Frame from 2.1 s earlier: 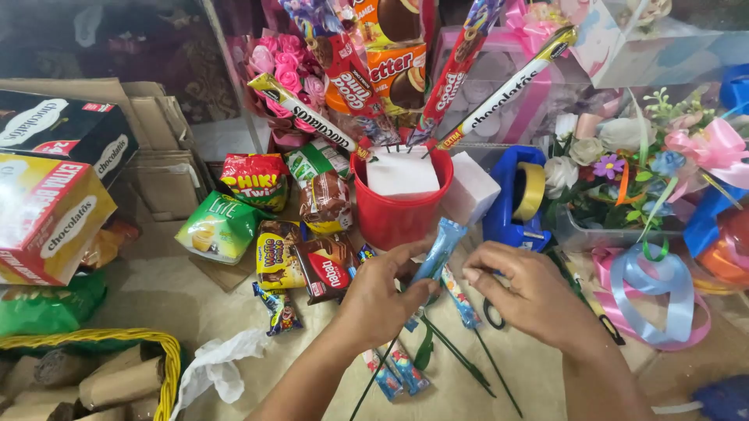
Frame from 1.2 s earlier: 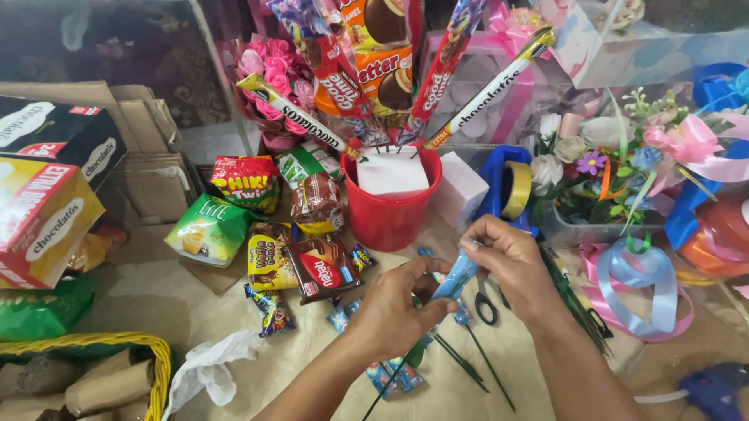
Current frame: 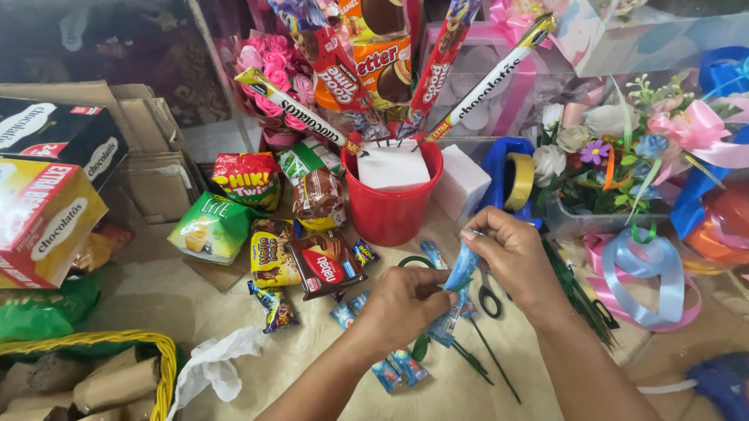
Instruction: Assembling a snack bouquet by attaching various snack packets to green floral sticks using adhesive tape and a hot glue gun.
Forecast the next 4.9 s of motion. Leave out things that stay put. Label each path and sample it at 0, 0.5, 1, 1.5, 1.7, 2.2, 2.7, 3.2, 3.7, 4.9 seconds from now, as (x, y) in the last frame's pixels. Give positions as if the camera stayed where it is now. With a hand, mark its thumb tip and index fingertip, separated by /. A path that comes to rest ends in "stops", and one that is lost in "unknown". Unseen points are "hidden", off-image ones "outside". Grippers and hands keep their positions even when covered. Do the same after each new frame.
light blue snack packet: (458, 284) (405, 222) (372, 213) (382, 213) (384, 215) (390, 219) (393, 224) (389, 224) (372, 216) (379, 221)
green floral stick: (406, 336) (389, 321) (427, 275) (451, 263) (451, 263) (466, 262) (468, 264) (453, 273) (450, 263) (454, 269)
left hand: (453, 296)/(466, 288) (415, 241)/(411, 220) (381, 220)/(373, 207) (400, 231)/(391, 222) (403, 233)/(391, 225) (408, 237)/(387, 234) (412, 242)/(391, 242) (412, 243)/(389, 245) (366, 217)/(380, 210) (370, 224)/(387, 229)
right hand: (464, 234)/(468, 246) (442, 286)/(424, 298) (432, 288)/(431, 305) (465, 278)/(460, 292) (466, 278)/(459, 286) (493, 279)/(479, 274) (496, 283)/(482, 274) (465, 291)/(451, 302) (478, 274)/(461, 266) (487, 289)/(472, 274)

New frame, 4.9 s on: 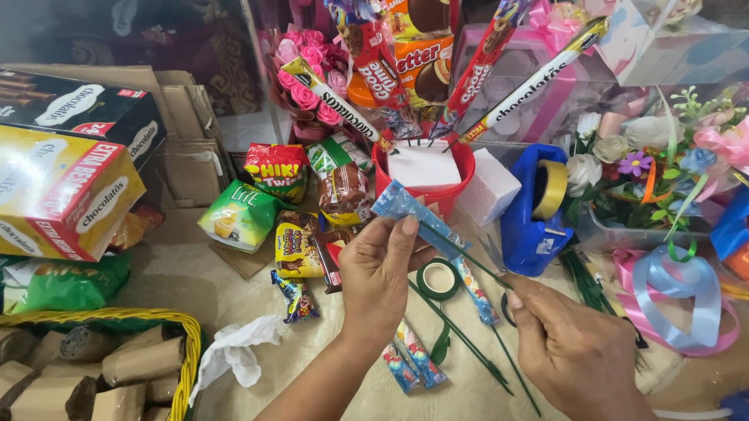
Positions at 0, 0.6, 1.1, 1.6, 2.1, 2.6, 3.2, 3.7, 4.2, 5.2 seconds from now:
light blue snack packet: (419, 219) (423, 223) (443, 245) (435, 229) (434, 231) (429, 230) (429, 229) (438, 237) (477, 267) (452, 277)
green floral stick: (489, 272) (494, 277) (493, 271) (483, 270) (481, 271) (477, 273) (475, 277) (474, 279) (508, 309) (560, 360)
left hand: (410, 221)/(426, 227) (420, 229)/(430, 235) (426, 230)/(440, 246) (441, 233)/(441, 221) (447, 234)/(445, 227) (437, 231)/(438, 220) (434, 230)/(435, 221) (447, 240)/(445, 231) (496, 287)/(487, 265) (464, 295)/(461, 274)
right hand: (524, 296)/(509, 279) (537, 301)/(511, 282) (524, 294)/(506, 283) (501, 289)/(492, 289) (495, 288)/(486, 290) (485, 290)/(475, 292) (472, 294)/(467, 266) (472, 285)/(451, 277) (503, 316)/(484, 304) (571, 354)/(569, 324)

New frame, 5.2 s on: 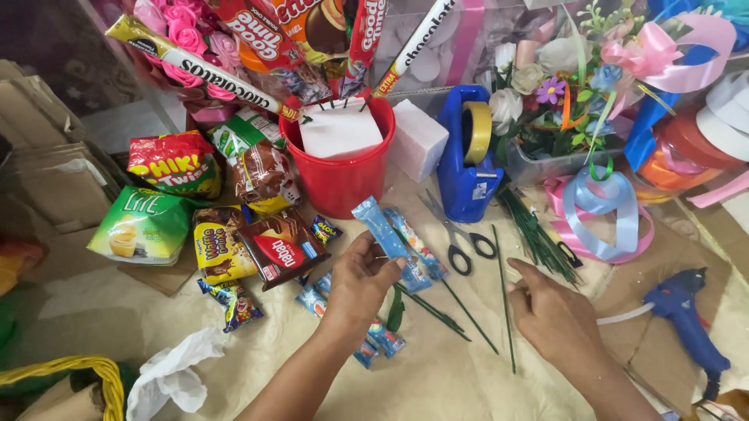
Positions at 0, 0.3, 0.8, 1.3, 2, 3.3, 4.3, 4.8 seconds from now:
light blue snack packet: (391, 243) (381, 237) (365, 228) (366, 228) (371, 231) (383, 232) (463, 188) (478, 197)
left hand: (405, 258)/(400, 238) (397, 253)/(386, 223) (385, 243)/(374, 213) (383, 243)/(373, 214) (386, 247)/(376, 217) (398, 252)/(388, 219) (470, 196)/(467, 169) (484, 205)/(484, 182)
right hand: (516, 290)/(511, 261) (500, 185)/(505, 171) (493, 169)/(493, 173) (491, 162)/(492, 166) (495, 179)/(492, 188) (485, 184)/(486, 195) (488, 188)/(490, 196) (508, 190)/(510, 196)

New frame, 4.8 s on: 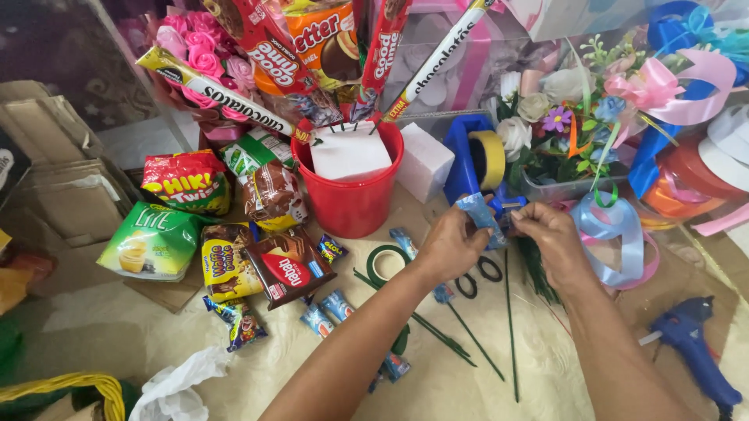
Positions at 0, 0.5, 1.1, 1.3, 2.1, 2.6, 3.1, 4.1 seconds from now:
light blue snack packet: (482, 220) (442, 230) (414, 260) (415, 259) (419, 266) (412, 251) stops
left hand: (488, 229)/(489, 206) (453, 235)/(444, 220) (421, 266)/(418, 242) (423, 268)/(422, 239) (428, 276)/(427, 248) (418, 255)/(410, 236) (420, 256)/(401, 235) (433, 279)/(421, 238)
right hand: (512, 213)/(514, 218) (508, 216)/(508, 224) (509, 219)/(508, 229) (509, 219)/(508, 230) (507, 229)/(507, 234) (461, 286)/(469, 299) (436, 286)/(448, 295) (434, 301)/(449, 303)

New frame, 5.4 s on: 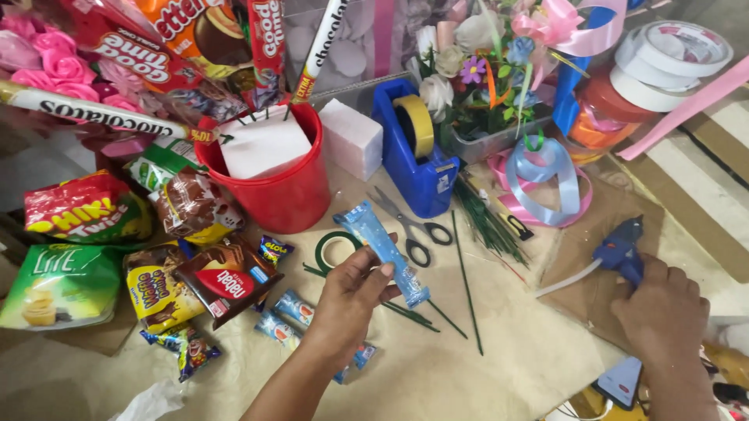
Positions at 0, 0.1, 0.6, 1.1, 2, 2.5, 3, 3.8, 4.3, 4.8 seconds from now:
light blue snack packet: (385, 253) (386, 253) (400, 264) (417, 290) (413, 288) (413, 286) (401, 273) (390, 263) stops
blue hot glue gun: (621, 250) (619, 252) (618, 250) (495, 287) (488, 281) (486, 277) (490, 280) (458, 311) stops
left hand: (391, 264)/(399, 238) (391, 264)/(401, 239) (400, 274)/(398, 251) (415, 299)/(417, 282) (412, 296)/(413, 280) (411, 294)/(413, 275) (399, 277)/(399, 263) (387, 267)/(386, 255) stops
right hand: (622, 286)/(647, 260) (627, 286)/(647, 255) (611, 271)/(632, 246) (502, 307)/(499, 290) (496, 301)/(515, 298) (494, 299)/(513, 296) (499, 301)/(496, 279) (475, 329)/(497, 328) (476, 324)/(500, 323) (476, 326)/(492, 322)

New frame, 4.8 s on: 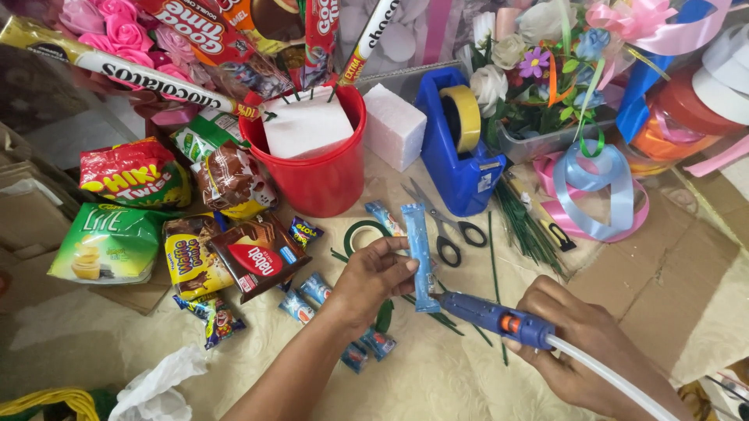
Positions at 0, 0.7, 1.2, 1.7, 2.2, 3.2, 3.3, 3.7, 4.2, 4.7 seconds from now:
light blue snack packet: (420, 257) (420, 257) (408, 244) (400, 235) (384, 226) (377, 224) (383, 229) (392, 244) stops
green floral stick: (496, 288) (496, 288) (496, 288) (496, 288) (491, 286) (433, 265) (439, 272) (447, 277) stops
blue hot glue gun: (497, 318) (501, 326) (604, 279) (658, 258) (669, 271) stops
left hand: (417, 261)/(417, 249) (416, 260)/(419, 250) (405, 250)/(400, 237) (396, 242)/(395, 230) (380, 233)/(381, 220) (378, 232)/(373, 214) (384, 237)/(379, 219) (391, 253)/(385, 237) stops
right hand: (508, 337)/(526, 334) (514, 344)/(523, 342) (610, 322)/(627, 279) (661, 294)/(692, 267) (487, 283)/(512, 284) (443, 255)/(437, 256) (449, 264)/(442, 265) (455, 274)/(447, 272) stops

